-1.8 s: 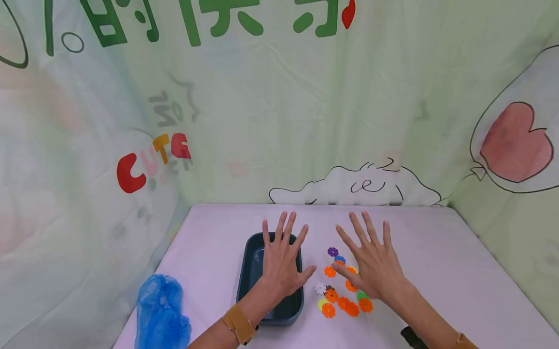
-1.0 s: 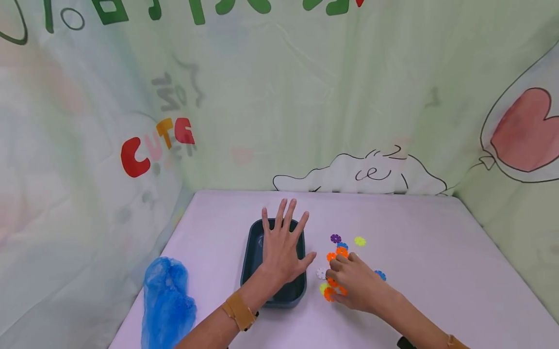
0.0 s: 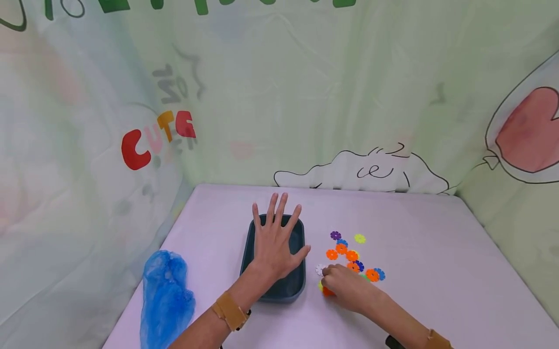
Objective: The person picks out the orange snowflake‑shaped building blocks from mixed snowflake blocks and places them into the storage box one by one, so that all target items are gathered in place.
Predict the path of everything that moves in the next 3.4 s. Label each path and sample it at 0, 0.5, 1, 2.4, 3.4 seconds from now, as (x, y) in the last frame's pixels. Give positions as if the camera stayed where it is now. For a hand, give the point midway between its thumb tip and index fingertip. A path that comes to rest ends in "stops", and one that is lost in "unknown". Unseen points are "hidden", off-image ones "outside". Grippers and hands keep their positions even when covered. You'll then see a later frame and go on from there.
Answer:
orange snowflake block: (328, 292) (328, 292) (327, 291) (324, 282) (302, 251)
right hand: (339, 293) (339, 292) (339, 291) (336, 282) (317, 254)

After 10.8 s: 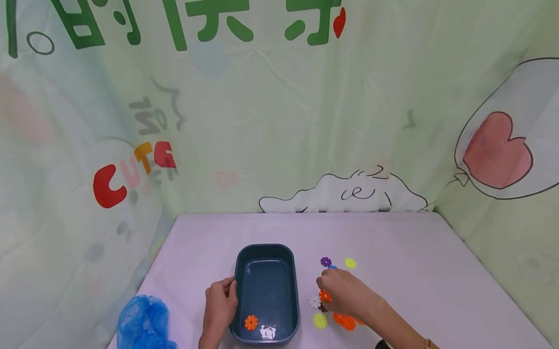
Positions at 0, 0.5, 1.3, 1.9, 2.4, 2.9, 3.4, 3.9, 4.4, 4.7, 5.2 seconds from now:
orange snowflake block: (325, 297) (310, 291) (286, 302) (272, 310) (270, 318) (269, 321) (269, 323) hidden hidden hidden (272, 320)
right hand: (335, 299) (321, 295) (297, 305) (283, 313) (280, 320) (280, 322) (278, 322) (277, 321) (277, 322) (276, 321) (280, 298)

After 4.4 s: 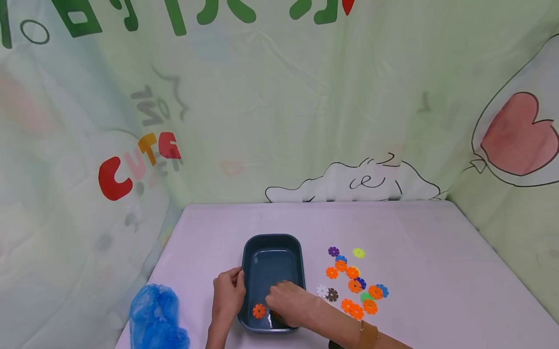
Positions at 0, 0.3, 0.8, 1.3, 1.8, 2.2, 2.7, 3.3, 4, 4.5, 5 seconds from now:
right hand: (285, 312) (284, 312) (287, 290) (343, 266) (350, 279) (345, 277) (343, 277) (343, 277) (340, 274) (339, 274) (339, 267)

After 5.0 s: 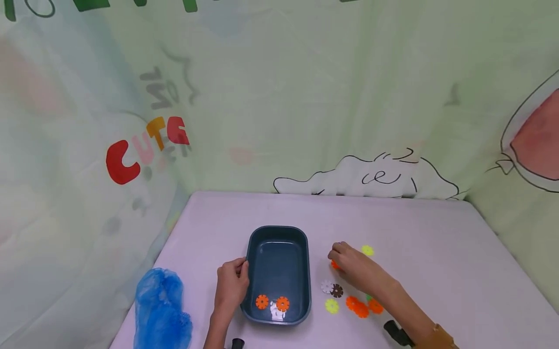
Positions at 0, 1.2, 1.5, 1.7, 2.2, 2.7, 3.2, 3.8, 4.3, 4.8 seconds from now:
orange snowflake block: (335, 265) (326, 254) (324, 253) (316, 254) (305, 255) (285, 259) (269, 267) (264, 274) (261, 277) (262, 282)
right hand: (346, 266) (338, 258) (335, 255) (329, 255) (317, 257) (297, 261) (281, 269) (275, 275) (272, 277) (271, 282)

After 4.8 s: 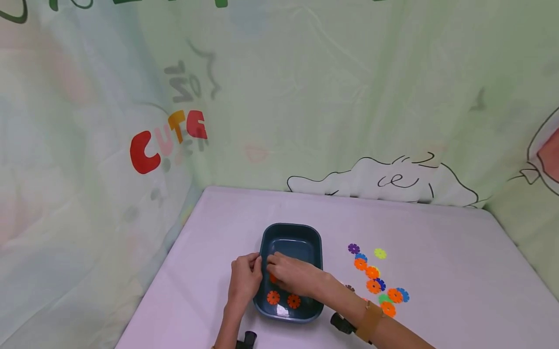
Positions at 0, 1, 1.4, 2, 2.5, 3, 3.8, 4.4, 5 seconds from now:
right hand: (284, 279) (283, 283) (283, 283) (282, 284) (282, 285) (281, 278) (346, 252) (376, 270) (375, 268)

